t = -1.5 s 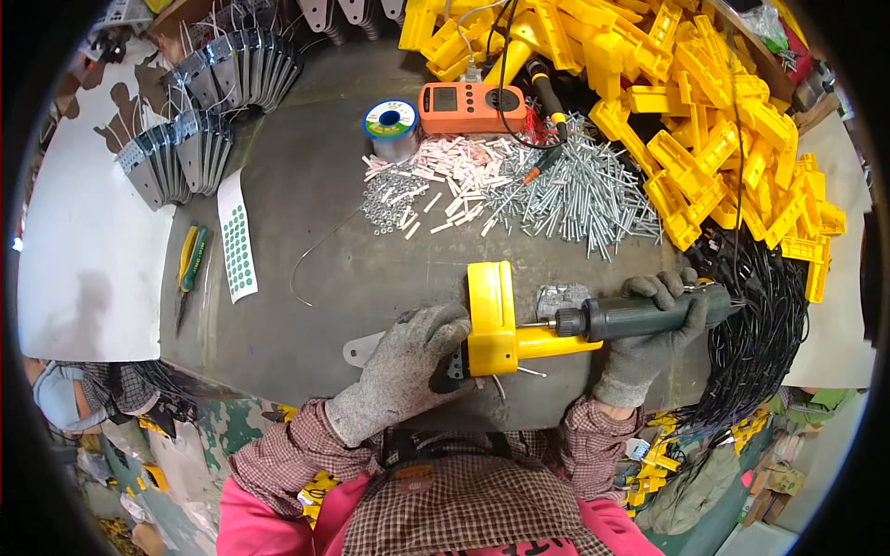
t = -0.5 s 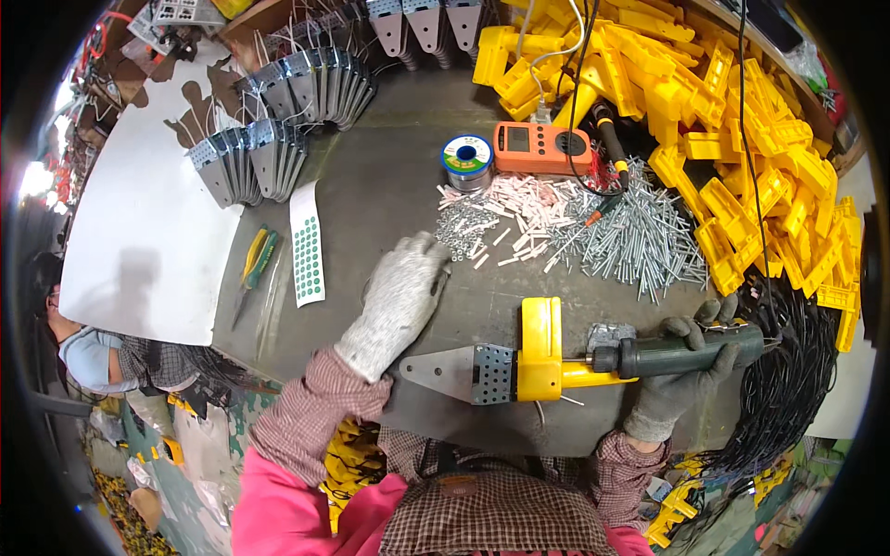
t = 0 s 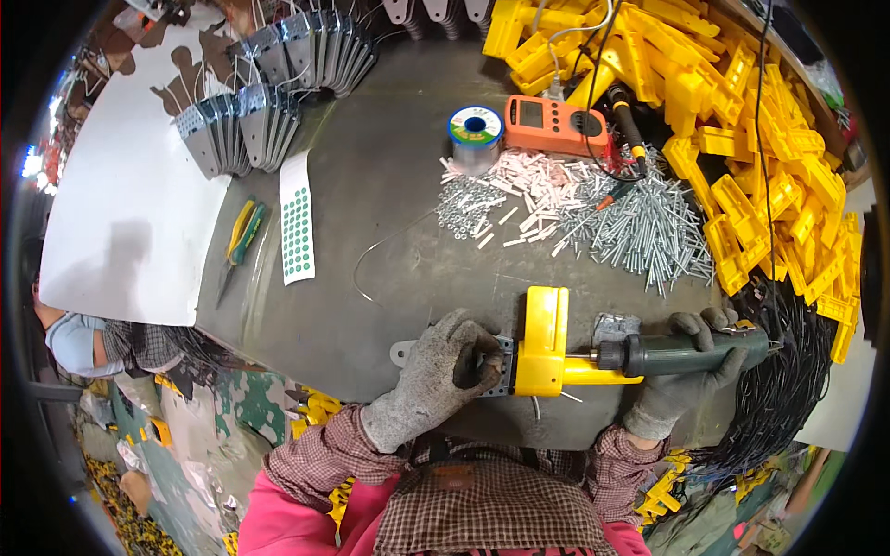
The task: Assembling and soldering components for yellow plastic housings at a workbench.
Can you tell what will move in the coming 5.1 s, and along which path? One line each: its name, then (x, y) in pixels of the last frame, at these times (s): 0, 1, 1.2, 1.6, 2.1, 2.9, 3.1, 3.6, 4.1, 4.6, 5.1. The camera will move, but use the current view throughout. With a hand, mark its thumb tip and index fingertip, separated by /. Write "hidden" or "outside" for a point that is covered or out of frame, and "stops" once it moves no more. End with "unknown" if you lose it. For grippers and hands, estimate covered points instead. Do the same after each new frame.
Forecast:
dark green electric screwdriver: (681, 353) (675, 359) (681, 363) (689, 366) (690, 364) (686, 383) (682, 384) (673, 385) (672, 382) (670, 388) (672, 380)
left hand: (493, 367)/(484, 347) (487, 377)/(504, 353) (502, 385)/(522, 357) (395, 421)/(385, 385) (347, 398)/(310, 350) (421, 252)/(430, 235) (431, 248)/(431, 233) (492, 396)/(490, 379) (494, 398)/(497, 377) (485, 399)/(491, 385) (486, 395)/(490, 378)
right hand: (744, 350)/(733, 315) (743, 358)/(731, 330) (745, 359)/(738, 340) (741, 363)/(747, 319) (742, 370)/(749, 324) (739, 395)/(742, 351) (739, 396)/(741, 348) (740, 390)/(724, 368) (735, 389)/(732, 352) (735, 395)/(716, 373) (732, 386)/(715, 366)

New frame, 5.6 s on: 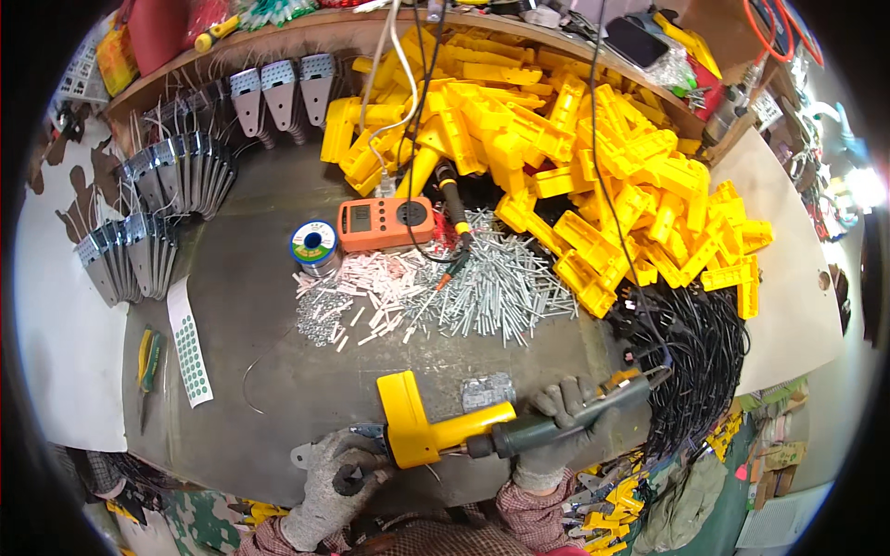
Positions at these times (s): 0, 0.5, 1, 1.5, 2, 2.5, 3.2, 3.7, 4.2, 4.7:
dark green electric screwdriver: (553, 425) (584, 371) (621, 370) stops
yellow housing with metal heating plate: (413, 439) (418, 440) (415, 436) (399, 431) (403, 422) (399, 461) (392, 465) stops
black power cord with plug: hidden hidden hidden hidden (669, 293) (550, 337) (535, 341) (515, 330) (529, 332) (528, 333)
left hand: (387, 478)/(380, 468) (384, 471)/(368, 429) (460, 301)/(457, 284) (464, 301)/(468, 285) (345, 387)/(345, 379) (329, 430)/(330, 416) (415, 394)/(428, 365) (390, 389)/(393, 372) (392, 396)/(399, 363) (393, 382)/(393, 358)
right hand: (620, 411)/(592, 401) (590, 375)/(593, 342) (470, 445)/(443, 425) (657, 351)/(666, 336) (677, 344)/(670, 324) (556, 443)/(527, 427) (439, 397)/(430, 360) (411, 400)/(412, 386) (415, 385)/(416, 381) (420, 382)/(418, 379)

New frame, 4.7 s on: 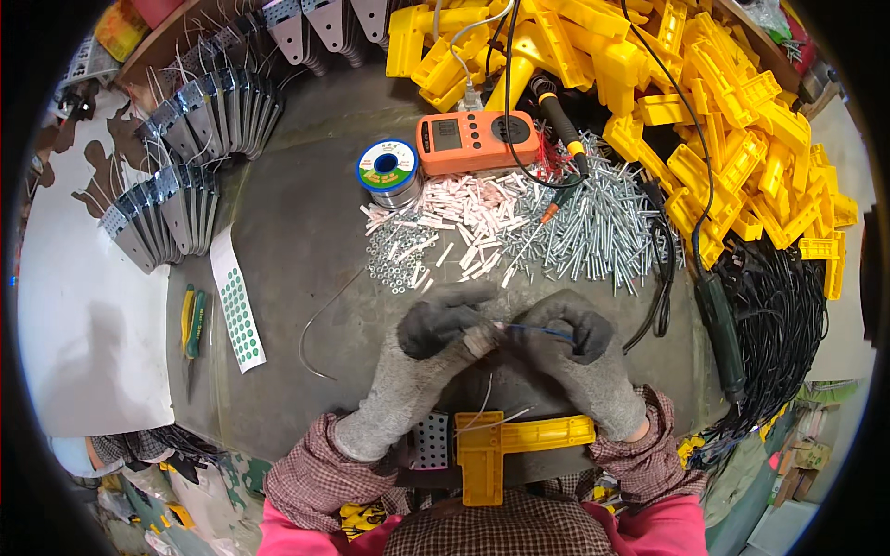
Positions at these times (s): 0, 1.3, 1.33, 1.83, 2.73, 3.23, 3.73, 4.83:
black power cord with plug: (661, 288) (670, 286) (669, 284) (671, 284) (676, 292) (673, 291) (665, 294) (647, 271)
left hand: (499, 342)/(495, 309) (494, 353)/(497, 331) (493, 352)/(494, 329) (501, 349)/(500, 328) (479, 330)/(481, 317) (485, 350)/(492, 331) (494, 366)/(506, 347) (536, 546)/(567, 535)
right hand: (528, 340)/(525, 335) (531, 344)/(527, 337) (532, 343)/(528, 336) (536, 335)/(524, 323) (525, 354)/(520, 355) (519, 362)/(511, 353) (545, 364)/(519, 297) (570, 494)/(571, 484)

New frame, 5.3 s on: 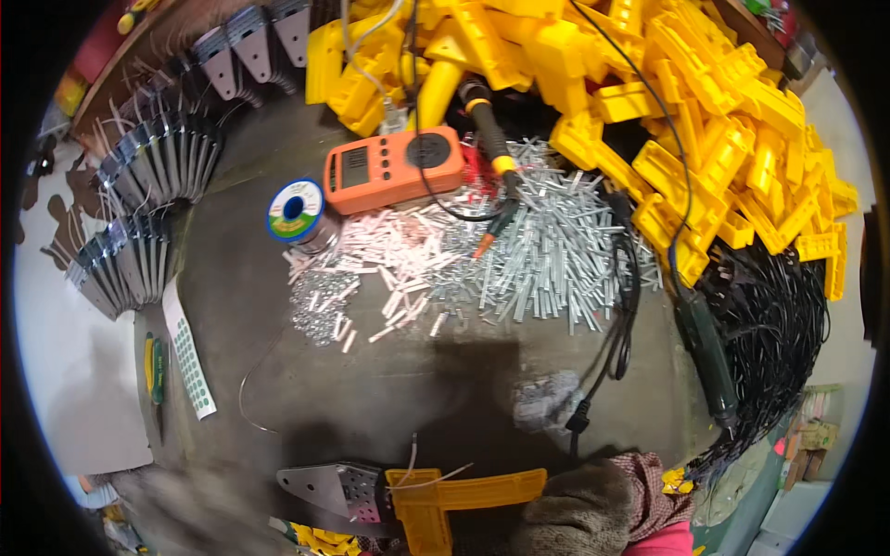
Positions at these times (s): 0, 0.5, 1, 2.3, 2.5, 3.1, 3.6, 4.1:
yellow housing with metal heating plate: (417, 496) (417, 496) (417, 496) (417, 496) (417, 496) (443, 479) (458, 454) (470, 470)
black power cord with plug: (622, 320) (669, 330) (665, 322) (644, 386) (632, 395) (604, 399) (610, 386) (612, 385)
small red-wired indicator light: hidden hidden hidden (489, 401) (476, 409) hidden hidden (458, 434)
left hand: outside/(322, 544) (470, 244)/(500, 199) (463, 236)/(499, 200) (475, 438)/(468, 392) (455, 432)/(459, 411) (428, 514)/(423, 507) (439, 506)/(436, 491) (439, 466)/(434, 441)
right hand: outside (470, 452)/(466, 428) (463, 399)/(448, 390) (498, 402)/(487, 390) (496, 405)/(496, 396) (427, 456)/(415, 431) (453, 420)/(465, 429) (467, 424)/(473, 436)

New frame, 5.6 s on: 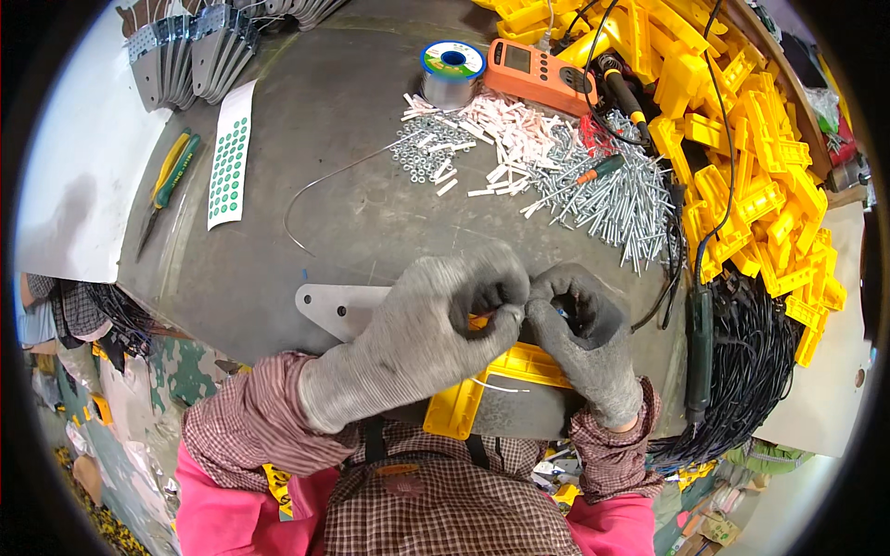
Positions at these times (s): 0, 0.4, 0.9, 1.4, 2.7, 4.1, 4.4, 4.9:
black power cord with plug: (672, 281) (660, 282) (646, 285) (657, 290) (672, 288) stops
left hand: (516, 327)/(523, 302) (515, 329)/(514, 284) (504, 335)/(523, 296) (518, 343)/(578, 319) (506, 319)/(517, 283) (505, 359)/(503, 324) (508, 357)/(503, 314) (499, 341)/(506, 301)
right hand: (534, 305)/(531, 300) (527, 313)/(526, 312) (530, 334)/(536, 330) (523, 347)/(538, 310) (527, 327)/(539, 305) (556, 349)/(547, 322) (531, 325)/(516, 310) (528, 335)/(528, 328)

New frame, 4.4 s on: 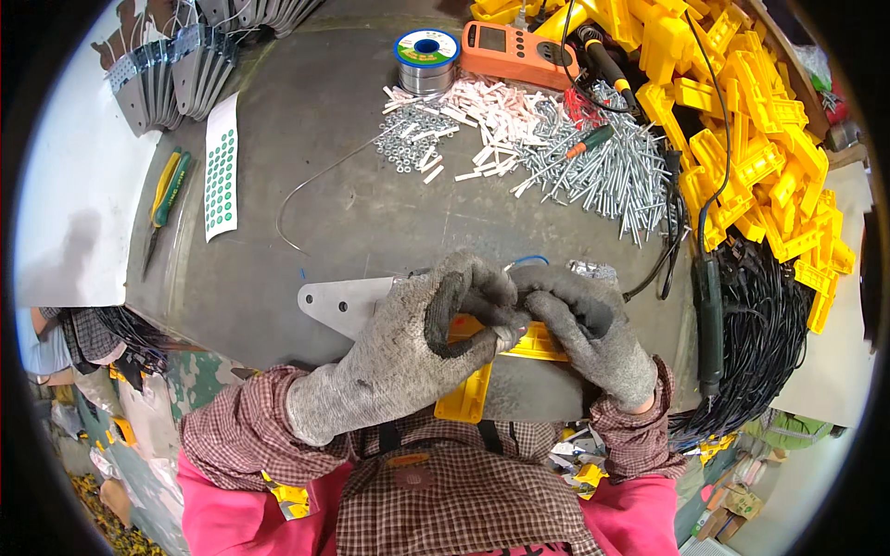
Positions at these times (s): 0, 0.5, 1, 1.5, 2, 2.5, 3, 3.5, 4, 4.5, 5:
black power cord with plug: (670, 254) (672, 254) (672, 254) (671, 254) (669, 251) (668, 249) (669, 253) (669, 255) (673, 253) (619, 304) (619, 304)
black and yellow soldering iron: (610, 72) (610, 72) (610, 72) (610, 72) (610, 72) (610, 72) (610, 72) (610, 72) (610, 72) (597, 61) (646, 165)
strand of solder wire: (311, 179) (311, 179) (311, 179) (311, 179) (311, 179) (311, 179) (311, 179) (311, 179) (311, 179) (372, 183) (439, 190)
small red-wired indicator light: hidden hidden hidden hidden (483, 306) (484, 274) (484, 274) (512, 313) (473, 293) stops
left hand: (509, 341)/(501, 297) (499, 324)/(503, 283) (504, 320)/(502, 305) (502, 322)/(506, 304) (513, 319)/(513, 279) (506, 337)/(535, 301) (501, 339)/(547, 308) (502, 320)/(526, 266) (406, 313)/(442, 272) (490, 307)/(513, 285) (478, 272)/(504, 249)
right hand: (531, 307)/(515, 292) (529, 317)/(529, 309) (527, 319)/(526, 300) (533, 313)/(527, 297) (527, 314)/(523, 304) (525, 328)/(531, 302) (524, 328)/(530, 301) (535, 328)/(536, 306) (537, 316)/(541, 307) (604, 81)/(597, 53) (678, 142)/(650, 140)

